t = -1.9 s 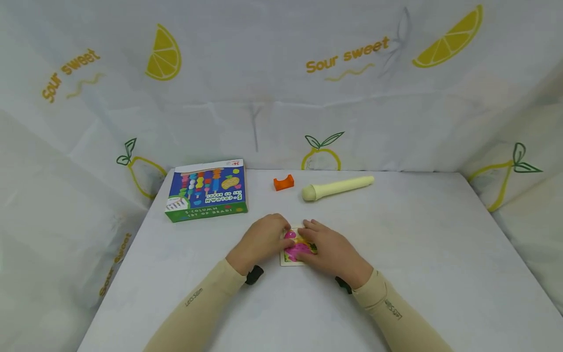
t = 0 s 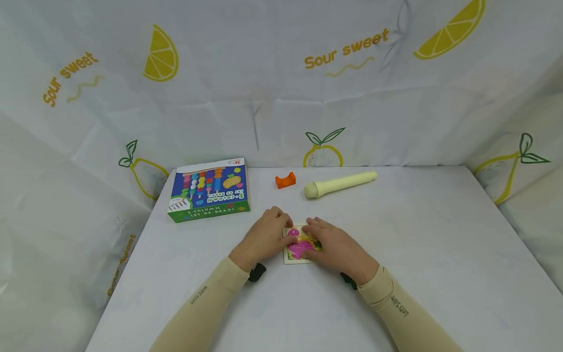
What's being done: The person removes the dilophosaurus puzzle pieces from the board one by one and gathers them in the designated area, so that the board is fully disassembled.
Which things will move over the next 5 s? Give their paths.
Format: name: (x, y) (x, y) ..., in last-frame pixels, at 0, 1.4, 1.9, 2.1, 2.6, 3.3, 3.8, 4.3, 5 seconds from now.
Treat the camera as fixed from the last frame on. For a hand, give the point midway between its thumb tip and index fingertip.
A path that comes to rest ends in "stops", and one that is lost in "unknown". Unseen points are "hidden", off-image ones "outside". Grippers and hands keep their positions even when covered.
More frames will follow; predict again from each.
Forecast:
puzzle piece with pink dinosaur head: (293, 233) (292, 232) (246, 232) (230, 236) (223, 240) stops
left hand: (300, 235) (298, 226) (253, 227) (236, 230) (229, 234) (238, 231) (306, 231) (311, 234) (310, 233)

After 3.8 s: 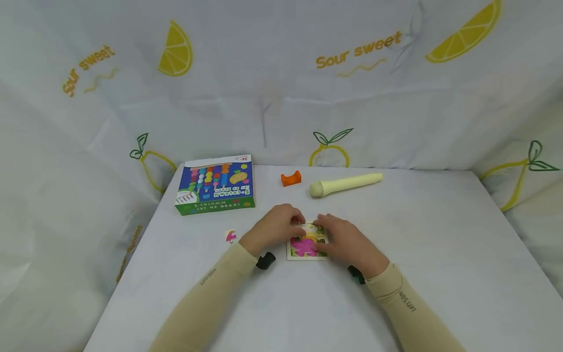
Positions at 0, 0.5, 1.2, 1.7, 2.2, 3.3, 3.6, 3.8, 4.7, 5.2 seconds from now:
pale sky puzzle piece: (307, 229) (307, 229) (307, 229) (307, 229) (307, 229) (308, 226) (309, 227) (306, 225) (248, 227) (248, 229)
left hand: (310, 229) (315, 233) (314, 231) (316, 232) (316, 230) (315, 227) (314, 224) (307, 221) (253, 224) (256, 225)

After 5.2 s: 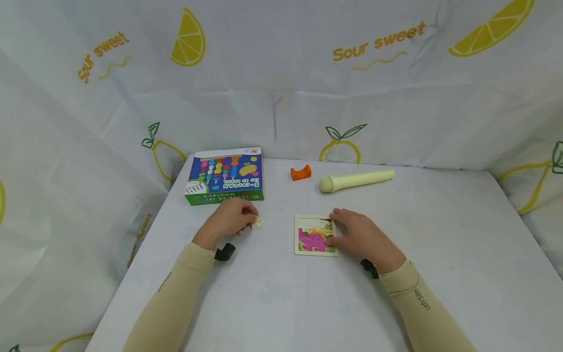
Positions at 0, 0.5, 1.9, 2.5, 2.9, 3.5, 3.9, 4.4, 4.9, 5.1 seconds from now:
puzzle piece with tree and sky: (325, 225) (325, 225) (325, 225) (328, 225) (321, 220) (273, 220) (271, 222) hidden hidden hidden
left hand: (265, 219) (325, 225) (334, 226) (335, 220) (324, 214) (281, 215) (280, 217) (295, 221) (313, 237) (314, 239)

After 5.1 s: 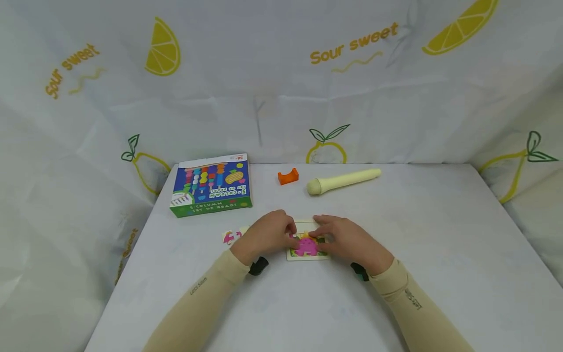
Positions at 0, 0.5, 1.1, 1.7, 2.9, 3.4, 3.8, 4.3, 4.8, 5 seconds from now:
puzzle piece with pink dinosaur neck: (296, 241) (296, 241) (295, 236) (294, 237) (232, 248) stops
left hand: (304, 242) (305, 242) (306, 239) (304, 234) (238, 245) (243, 237) (296, 230) (314, 237) stops

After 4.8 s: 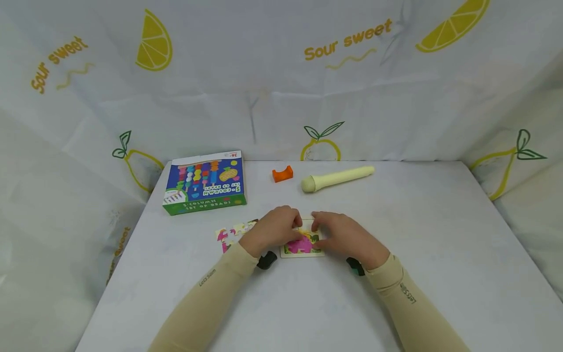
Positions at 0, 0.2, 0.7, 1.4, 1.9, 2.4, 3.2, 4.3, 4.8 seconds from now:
pink and yellow puzzle piece: (303, 237) (302, 236) (300, 235) (280, 232) (247, 246) stops
left hand: (308, 233) (308, 231) (308, 227) (285, 224) (254, 237) (252, 235) (314, 233) (318, 232) (317, 230)

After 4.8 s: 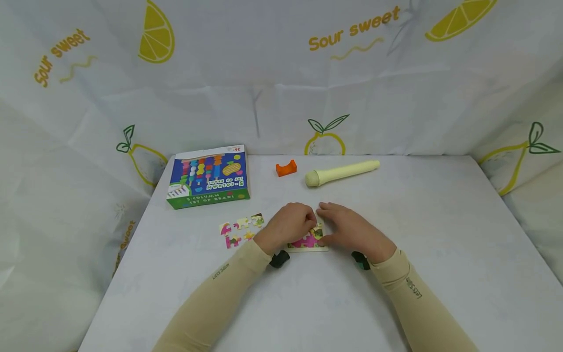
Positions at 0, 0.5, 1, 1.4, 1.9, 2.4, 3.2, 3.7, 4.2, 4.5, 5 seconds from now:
green and yellow puzzle piece: (316, 232) (314, 231) (276, 222) (267, 235) (266, 235) hidden hidden hidden hidden hidden hidden
pink and green corner puzzle piece: (296, 243) (296, 243) (296, 243) (296, 243) (296, 243) (296, 243) (296, 243) (296, 243) (294, 240) (295, 240) (280, 238)
left hand: (321, 225) (319, 223) (283, 218) (272, 231) (271, 228) (294, 230) (300, 240) (300, 241) (300, 239) (301, 237) (284, 231)

